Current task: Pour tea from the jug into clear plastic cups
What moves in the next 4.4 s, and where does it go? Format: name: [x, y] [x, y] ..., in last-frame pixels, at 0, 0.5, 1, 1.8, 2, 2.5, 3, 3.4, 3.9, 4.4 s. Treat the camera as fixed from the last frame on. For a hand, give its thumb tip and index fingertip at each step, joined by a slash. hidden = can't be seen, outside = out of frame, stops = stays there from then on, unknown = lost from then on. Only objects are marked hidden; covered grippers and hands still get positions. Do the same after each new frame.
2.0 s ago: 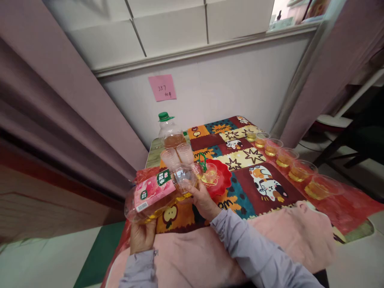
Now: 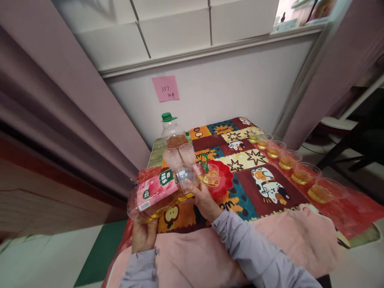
clear tea jug with pink label and green handle: [166, 192] [165, 191] [166, 191] [166, 191] [166, 191] [168, 189] [169, 189] [166, 188] [164, 183] [161, 188]
left hand: [140, 204]/[140, 195] [139, 204]/[141, 195] [138, 204]/[141, 195] [137, 203]/[142, 194] [138, 203]/[142, 195] [142, 204]/[145, 193] [143, 202]/[150, 193] [149, 194]/[136, 175] [169, 192]/[154, 168] [165, 194]/[149, 171]
right hand: [187, 186]/[188, 174] [186, 186]/[188, 174] [187, 186]/[189, 174] [186, 186]/[188, 174] [186, 186]/[188, 173] [185, 190]/[192, 167] [178, 196]/[191, 169] [168, 200]/[181, 173] [184, 192]/[189, 163] [208, 178]/[209, 162]

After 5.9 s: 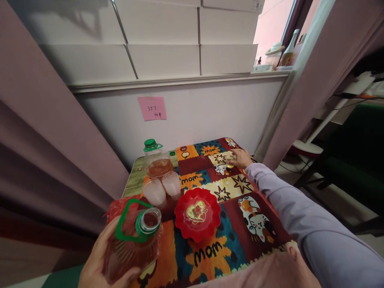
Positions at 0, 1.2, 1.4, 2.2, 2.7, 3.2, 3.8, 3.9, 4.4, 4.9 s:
clear tea jug with pink label and green handle: [134, 246] [138, 245] [139, 243] [134, 241] [137, 240] [138, 238] [146, 236] [151, 236] [151, 239] [149, 235]
clear plastic cup: hidden [172, 187] [173, 185] [188, 187] [197, 211] [196, 211] [199, 213] stops
left hand: [135, 257]/[120, 222] [141, 264]/[126, 219] [143, 264]/[127, 218] [136, 261]/[122, 217] [142, 256]/[127, 214] [141, 255]/[126, 214] [150, 252]/[134, 212] [155, 251]/[138, 212] [138, 263]/[133, 214] [107, 264]/[124, 243]
right hand: [228, 161]/[229, 151] [177, 188]/[175, 184] [176, 187]/[176, 188] [190, 192]/[192, 195] [201, 213]/[200, 212] [201, 213]/[200, 216] [155, 271]/[170, 210] [149, 286]/[165, 211] [150, 280]/[163, 222] [158, 268]/[172, 208]

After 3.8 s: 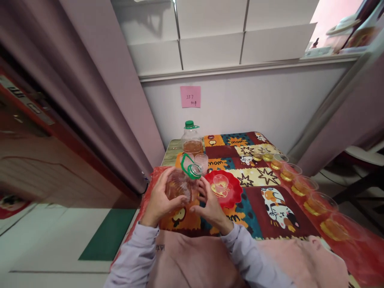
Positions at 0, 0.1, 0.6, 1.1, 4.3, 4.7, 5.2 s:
clear tea jug with pink label and green handle: [182, 186] [185, 187] [186, 188] [181, 190] [177, 190] stops
left hand: [186, 194]/[175, 169] [189, 195]/[178, 169] [180, 195]/[174, 169] [155, 198]/[163, 192] [152, 197]/[153, 188] [151, 198]/[152, 189] [151, 197]/[154, 190]
right hand: [188, 208]/[198, 176] [185, 213]/[194, 176] [185, 210]/[193, 182] [190, 207]/[200, 176] [198, 193]/[203, 175] stops

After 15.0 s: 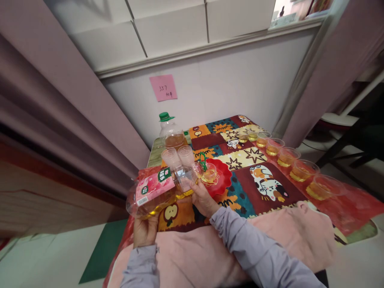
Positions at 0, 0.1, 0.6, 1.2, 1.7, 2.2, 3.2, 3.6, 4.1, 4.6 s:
clear tea jug with pink label and green handle: [164, 190] [164, 190] [165, 190] [165, 191] [165, 190] [165, 188] [162, 185] [155, 186] stops
clear plastic cup: [210, 174] [210, 174] [210, 174] [210, 174] [210, 174] [210, 174] [210, 174] [207, 173] [208, 174] [229, 153]
right hand: [189, 182]/[187, 171] [189, 181]/[187, 172] [189, 182]/[187, 172] [188, 182]/[186, 173] [187, 184]/[189, 170] [174, 194]/[186, 167] unknown

